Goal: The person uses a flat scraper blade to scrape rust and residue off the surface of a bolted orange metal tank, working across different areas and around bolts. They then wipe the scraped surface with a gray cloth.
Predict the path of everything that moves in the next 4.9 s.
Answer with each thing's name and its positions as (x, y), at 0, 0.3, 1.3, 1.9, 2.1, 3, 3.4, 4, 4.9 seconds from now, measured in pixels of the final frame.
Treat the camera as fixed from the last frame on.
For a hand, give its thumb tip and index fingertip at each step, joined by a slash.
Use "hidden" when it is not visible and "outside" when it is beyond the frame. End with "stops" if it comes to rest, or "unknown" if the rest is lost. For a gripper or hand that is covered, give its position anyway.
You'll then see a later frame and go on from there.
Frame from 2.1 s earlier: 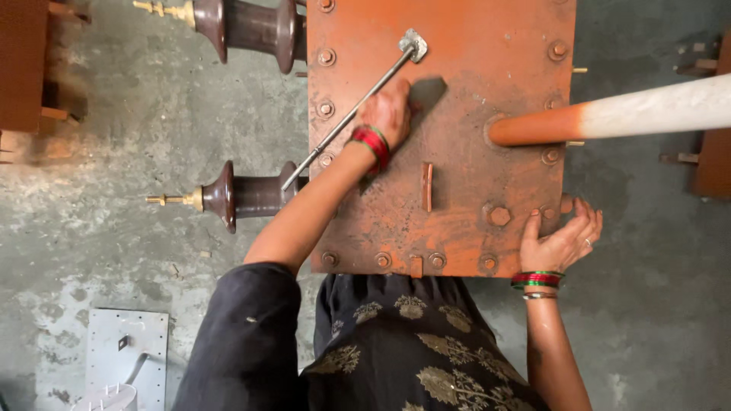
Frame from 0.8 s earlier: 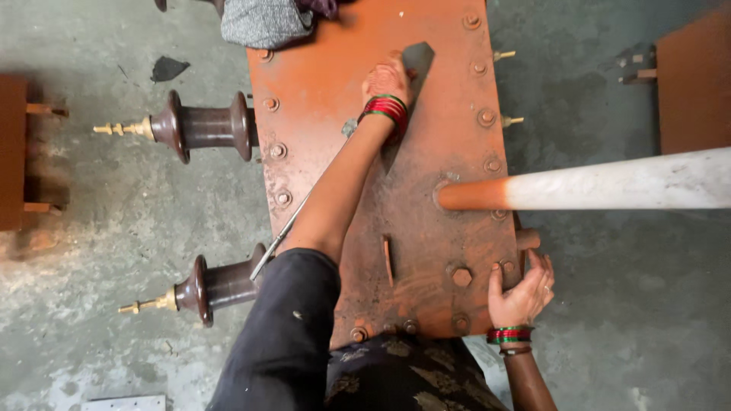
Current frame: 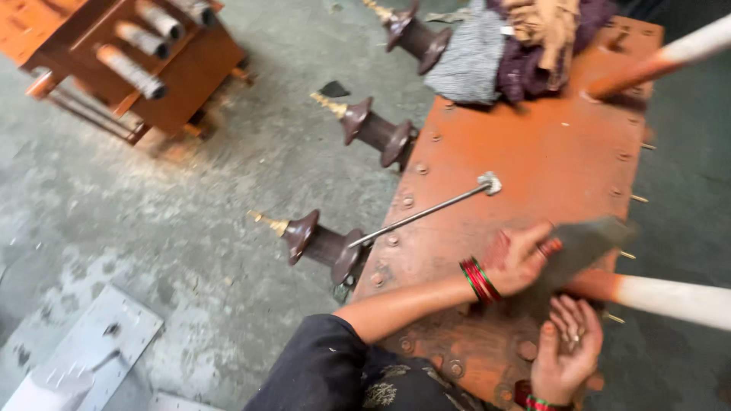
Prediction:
flat metal scraper blade: (569, 258) (570, 287) (553, 321) (518, 344) (558, 316) (569, 254) (561, 284) (561, 256) (558, 227)
metal rod with flat square head: (423, 213) (423, 213) (423, 213) (423, 213) (423, 213) (423, 213) (423, 213) (423, 213) (442, 208)
left hand: (549, 244)/(538, 242) (484, 264)/(477, 244) (396, 280)/(369, 259) (396, 284)/(369, 255) (396, 283)/(369, 255) (404, 283)/(379, 254) (409, 282)/(384, 254) (411, 279)/(386, 251) (424, 251)/(412, 236)
right hand: (553, 324)/(585, 311) (566, 265)/(589, 257) (542, 298)/(563, 289) (529, 304)/(555, 281) (546, 294)/(570, 275) (554, 232)/(572, 217) (561, 246)/(585, 221) (549, 227)/(572, 203) (546, 202)/(567, 188)

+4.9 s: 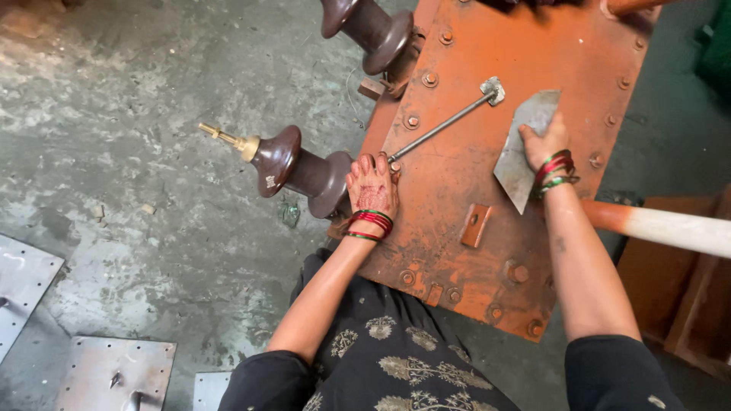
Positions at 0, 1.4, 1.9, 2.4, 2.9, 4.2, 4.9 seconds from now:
flat metal scraper blade: (520, 151) (446, 90) (415, 78) (427, 27) (410, 164) (369, 188) (370, 184)
metal rod with flat square head: (441, 127) (428, 175) (419, 198) (437, 184) (519, 149) stops
left hand: (394, 175)/(381, 158) (390, 228)/(371, 199) (394, 233)/(394, 220) (404, 222)/(407, 211) (421, 258)/(437, 232) (343, 222)/(351, 219) (335, 220)/(343, 213)
right hand: (514, 124)/(536, 110) (438, 81)/(446, 54) (424, 92)/(415, 73) (435, 41)/(437, 26) (414, 157)/(419, 130) (374, 183)/(361, 172) (380, 180)/(368, 166)

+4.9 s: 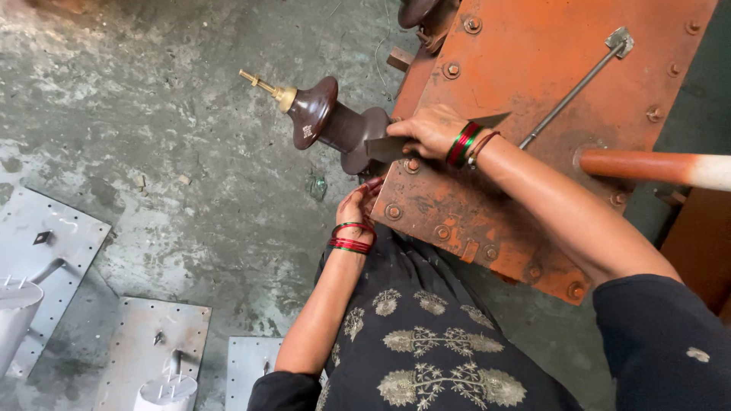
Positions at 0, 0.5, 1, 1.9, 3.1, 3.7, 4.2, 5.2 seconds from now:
flat metal scraper blade: (400, 146) (437, 152) (428, 149) (455, 142) (410, 171) (398, 157) (405, 172) (410, 175)
left hand: (363, 185)/(371, 178) (371, 191)/(377, 183) (378, 192)/(383, 179) (384, 196)/(389, 178) (364, 189)/(368, 183) (356, 196)/(367, 191) (350, 191)/(367, 191) (352, 189)/(364, 189)
right hand: (410, 142)/(398, 127) (435, 141)/(442, 121) (441, 146)/(446, 123) (448, 155)/(461, 142) (419, 172)/(422, 154) (405, 176)/(401, 156) (418, 181)/(418, 165) (421, 177)/(420, 161)

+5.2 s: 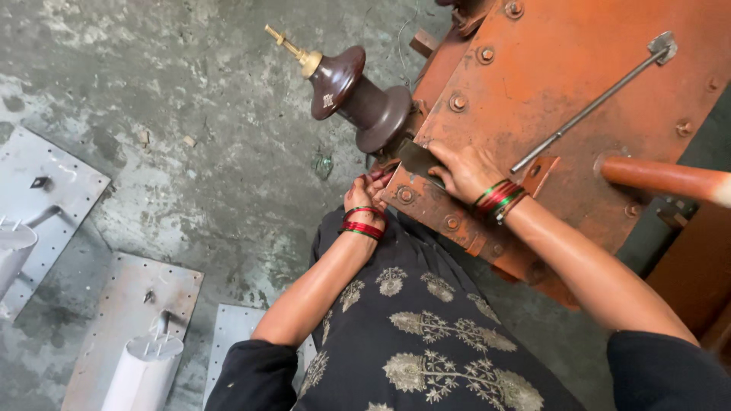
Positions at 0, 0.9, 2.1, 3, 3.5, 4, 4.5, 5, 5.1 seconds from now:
flat metal scraper blade: (424, 163) (429, 164) (381, 161) (369, 159) (381, 172) (411, 148) (424, 147) (421, 124) (432, 152)
left hand: (361, 171)/(373, 172) (364, 172)/(373, 167) (379, 164)/(354, 148) (371, 172)/(350, 166) (378, 171)/(354, 165) (403, 150)/(384, 138) (418, 147)/(410, 138) (427, 136)/(414, 127) (428, 143)/(415, 132)
right hand: (436, 167)/(437, 150) (435, 183)/(434, 161) (491, 226)/(511, 204) stops

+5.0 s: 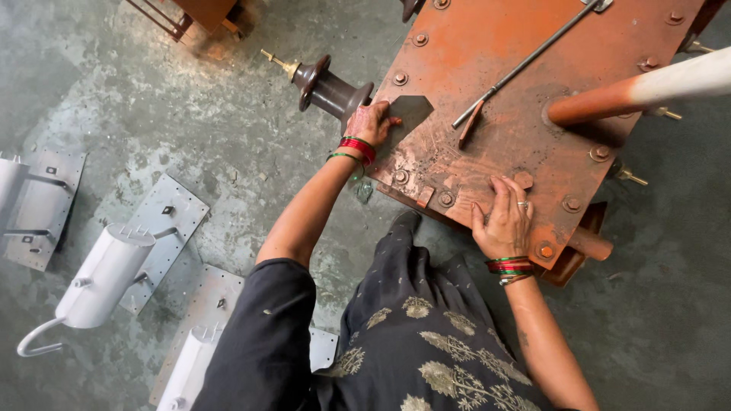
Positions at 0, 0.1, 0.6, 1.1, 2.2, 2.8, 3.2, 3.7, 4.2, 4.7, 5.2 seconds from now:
flat metal scraper blade: (402, 119) (417, 143) (398, 118) (420, 140) (439, 143) (443, 153) (440, 148) (445, 158) (445, 174) (449, 163) (442, 168)
left hand: (409, 128)/(398, 122) (411, 135)/(399, 127) (397, 126)/(389, 125) (411, 137)/(404, 129) (433, 140)/(425, 129) (437, 144)/(436, 134) (442, 144)/(439, 131) (445, 149)/(456, 136) (440, 161)/(446, 148) stops

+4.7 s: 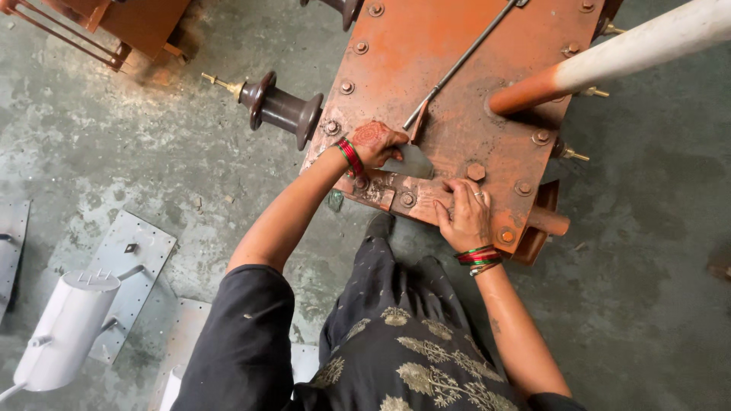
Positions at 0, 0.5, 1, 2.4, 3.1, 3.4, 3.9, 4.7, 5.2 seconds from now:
flat metal scraper blade: (408, 163) (402, 168) (368, 155) (378, 175) (355, 202) (342, 197) (325, 184) (343, 159) (353, 159)
left hand: (403, 156)/(404, 145) (403, 161)/(407, 146) (359, 161)/(354, 158) (368, 171)/(363, 169) (353, 198)/(341, 197) (336, 198)/(327, 197) (315, 172)/(305, 174) (335, 155)/(329, 149) (344, 149)/(333, 141)

